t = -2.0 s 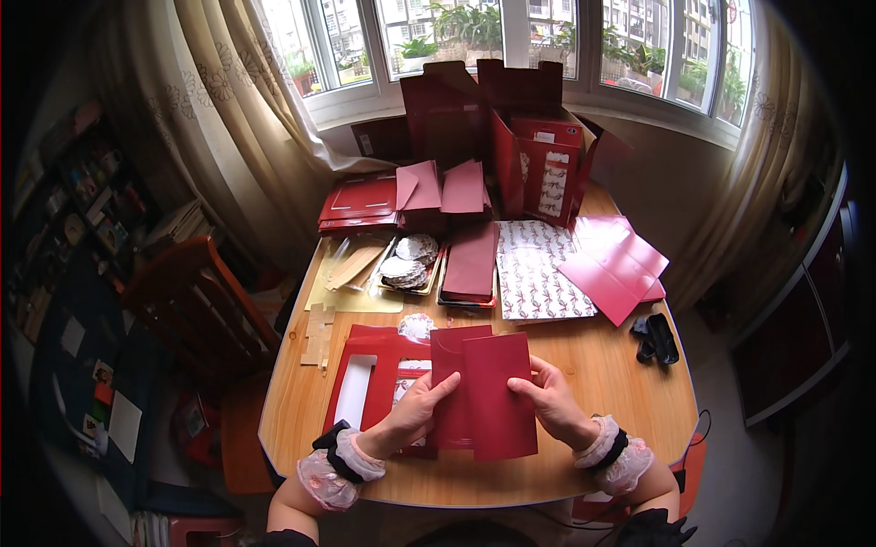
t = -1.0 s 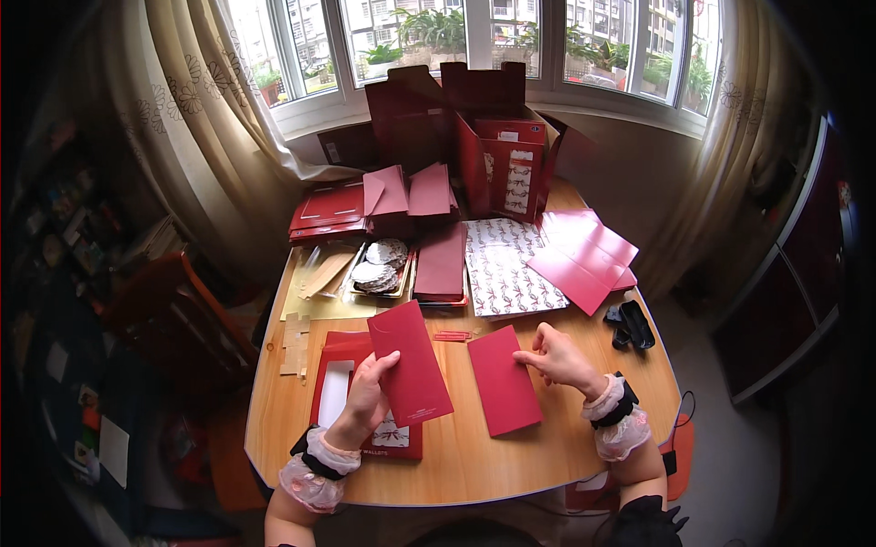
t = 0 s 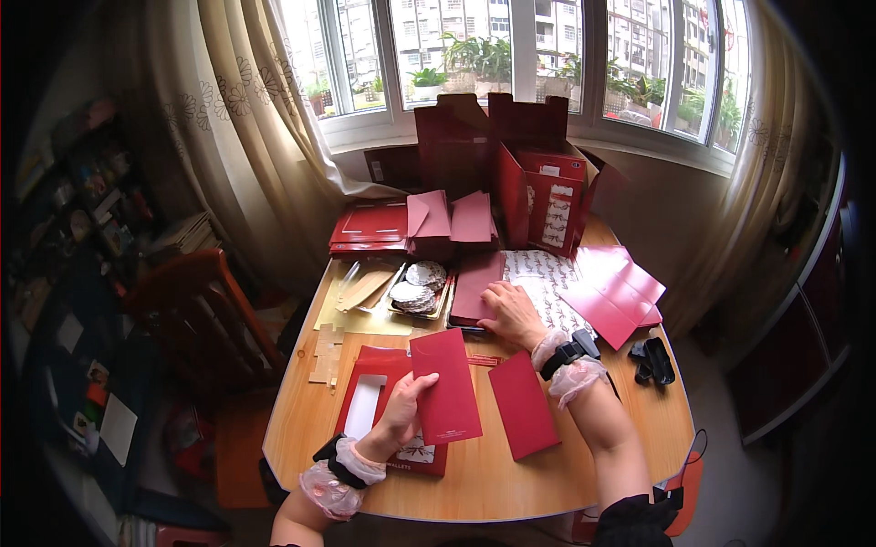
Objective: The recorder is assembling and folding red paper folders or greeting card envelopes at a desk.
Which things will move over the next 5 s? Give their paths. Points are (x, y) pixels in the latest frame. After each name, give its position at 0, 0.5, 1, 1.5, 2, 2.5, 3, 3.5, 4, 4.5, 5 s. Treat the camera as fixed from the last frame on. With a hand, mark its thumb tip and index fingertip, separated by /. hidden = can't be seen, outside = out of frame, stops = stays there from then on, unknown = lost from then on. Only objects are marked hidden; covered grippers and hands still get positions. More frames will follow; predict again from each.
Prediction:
red folded card with small print: (445, 386) (441, 388) (447, 390) (455, 413) (445, 432) (444, 434) (446, 438) (436, 442) hidden hidden hidden
maroon envelopes: (476, 286) (475, 277) (498, 256) (467, 360) (480, 371) (487, 373) (478, 388) (470, 406) (471, 412) stops
left hand: (433, 374)/(445, 369) (429, 376)/(441, 369) (436, 379)/(437, 352) (434, 373)/(448, 372) (444, 380)/(454, 386) (445, 380)/(457, 391) (424, 371)/(453, 395) (448, 389)/(461, 386) (457, 395)/(441, 354) (456, 397)/(460, 379) (452, 394)/(460, 381)
right hand: (481, 319)/(486, 297) (488, 309)/(479, 286) (546, 269)/(547, 243) (517, 391)/(522, 340) (529, 378)/(536, 381) (533, 390)/(543, 392) (516, 407)/(528, 412) (497, 421)/(503, 410) (503, 416)/(504, 425) (499, 419)/(504, 429) (496, 421)/(503, 429)

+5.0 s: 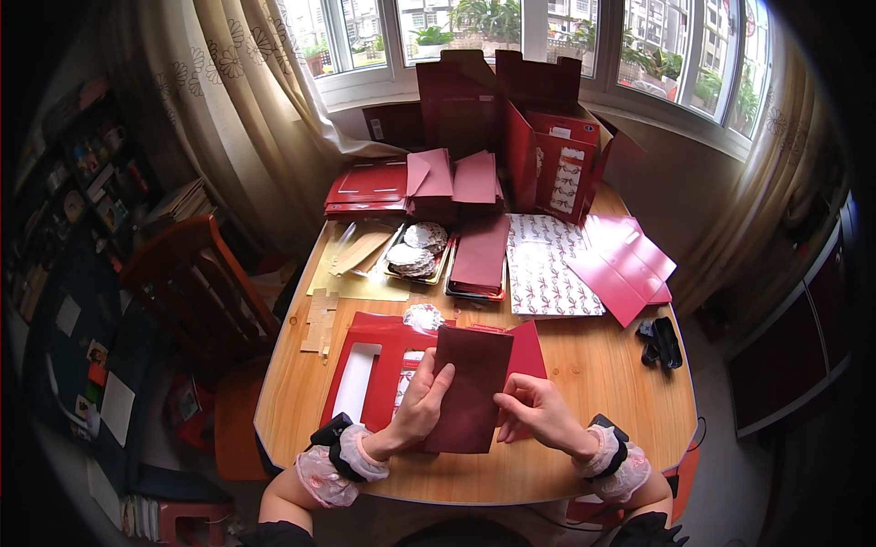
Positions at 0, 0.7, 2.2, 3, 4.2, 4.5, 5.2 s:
plain red folded card: (526, 362) (538, 378) (471, 395) (478, 400) (481, 396) (482, 394) (503, 420)
maroon envelopes: (467, 390) (451, 377) hidden hidden hidden hidden hidden
left hand: (451, 367)/(460, 353) (436, 350)/(443, 339) (439, 383)/(449, 364) (453, 407)/(472, 394) (462, 397)/(476, 388) (461, 395)/(476, 381) (485, 415)/(499, 398)
right hand: (497, 398)/(504, 407) (543, 368)/(552, 364) (488, 409)/(496, 389) (505, 400)/(506, 399) (507, 402)/(508, 398) (504, 402)/(503, 394) (523, 421)/(524, 414)

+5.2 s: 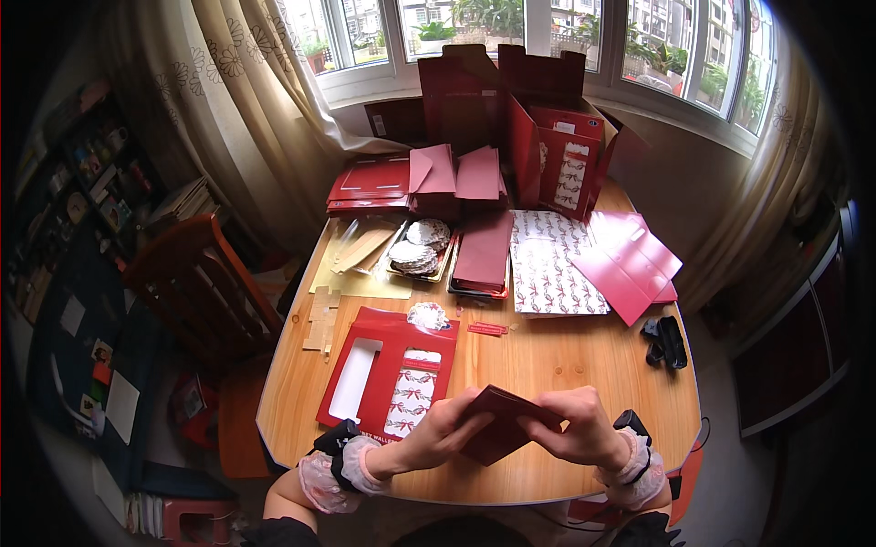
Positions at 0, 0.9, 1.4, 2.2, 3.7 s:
plain red folded card: (504, 421) (505, 381) (505, 380) (502, 384) (535, 373)
left hand: (486, 416)/(500, 399) (470, 389)/(474, 368) (471, 380)/(474, 365) (461, 375)/(470, 367) (464, 392)/(498, 372)
right hand: (524, 423)/(525, 416) (545, 370)/(537, 356) (536, 369)/(531, 358) (533, 372)/(528, 363) (539, 381)/(528, 373)

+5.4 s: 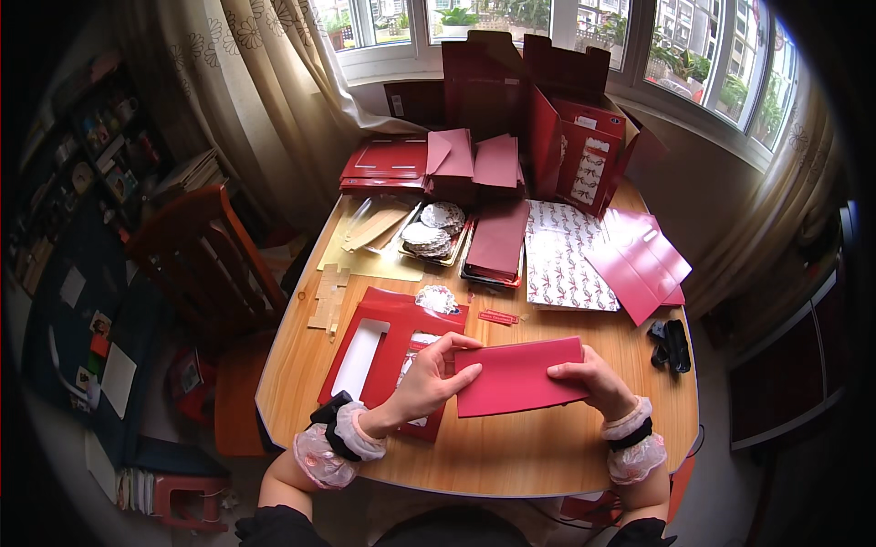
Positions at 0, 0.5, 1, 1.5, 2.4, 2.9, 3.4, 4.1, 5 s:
plain red folded card: (520, 377) (535, 357) (541, 332) (544, 329) (572, 305) (573, 305) (569, 316) (535, 342) (531, 366)
red windowed packaging box: (394, 360) (394, 360) (390, 361) (404, 369) (414, 381) (414, 381) (414, 381) (415, 384) (426, 390)
round white patterned tag: (437, 299) (437, 299) (437, 299) (466, 328) (490, 375) (499, 357) (537, 369) (537, 369) hidden
left hand: (479, 370)/(481, 349) (459, 342)/(460, 325) (346, 342)/(331, 319) (356, 337)/(364, 313) (484, 388)/(488, 352) (507, 347)/(501, 339) (450, 323)/(453, 318) (426, 399)/(434, 356) (433, 413)/(450, 379)
right hand: (552, 369)/(537, 354) (568, 354)/(560, 341) (573, 335)/(564, 329) (572, 333)/(564, 326) (598, 316)/(594, 306) (598, 317)/(595, 307) (595, 322)/(590, 313) (559, 343)/(554, 335) (555, 362)/(542, 346)

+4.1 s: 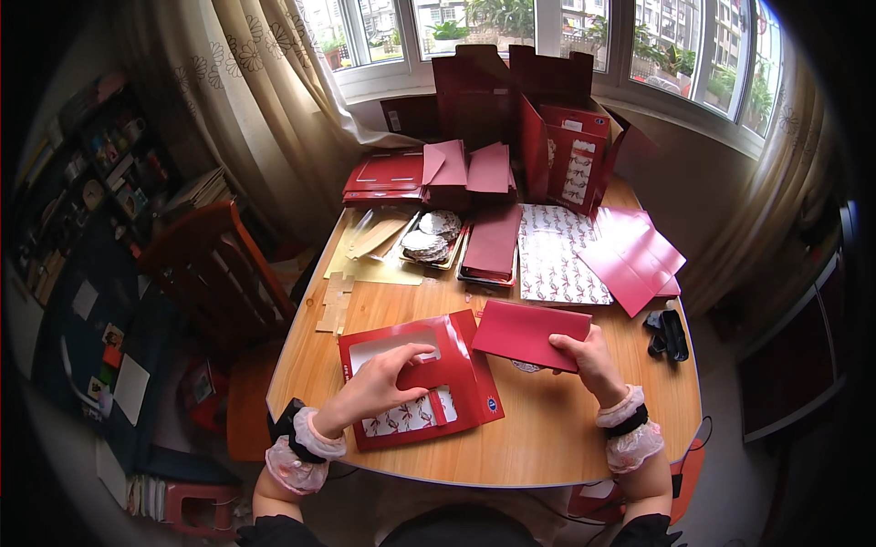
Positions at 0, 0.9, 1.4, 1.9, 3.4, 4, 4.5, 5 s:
plain red folded card: (531, 336) (527, 359) (529, 357) (529, 357) (516, 362) (489, 350) (478, 345) (477, 345)
red windowed packaging box: (418, 380) (426, 384) (432, 390) (433, 389) (444, 391) (459, 383) (467, 377) (479, 376)
left hand: (427, 393)/(434, 352) (433, 405)/(448, 370) (436, 413)/(455, 381) (436, 413)/(454, 382) (386, 369)/(387, 347) (411, 360)/(411, 337) (415, 351)/(417, 330) (424, 346)/(429, 329)
right hand: (554, 336)/(549, 330) (549, 353)/(537, 340) (549, 355)/(540, 342) (547, 354)/(539, 343) (532, 359)/(525, 348) (538, 344)/(534, 330) (544, 341)/(542, 343) (544, 341)/(534, 337)

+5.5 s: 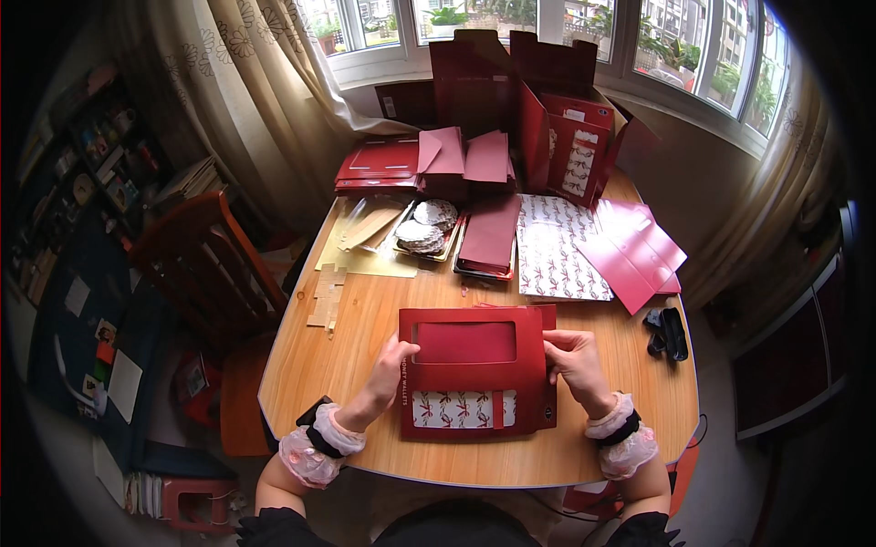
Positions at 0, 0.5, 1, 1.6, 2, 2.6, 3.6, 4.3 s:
plain red folded card: (471, 342) (470, 343) (469, 343) (474, 349) (472, 355) hidden (472, 365) (475, 370)
left hand: (415, 345)/(425, 326) (424, 349)/(431, 329) (424, 347)/(431, 328) (428, 353)/(434, 328) (424, 356)/(430, 329) (418, 381)/(424, 358) (423, 356)/(431, 329) (412, 345)/(431, 328)
right hand: (540, 339)/(530, 334) (536, 344)/(527, 350) (537, 344)/(527, 345) (545, 356)/(533, 348) (542, 369)/(530, 348) (567, 401)/(547, 378) (527, 382)/(513, 356) (533, 369)/(522, 362)

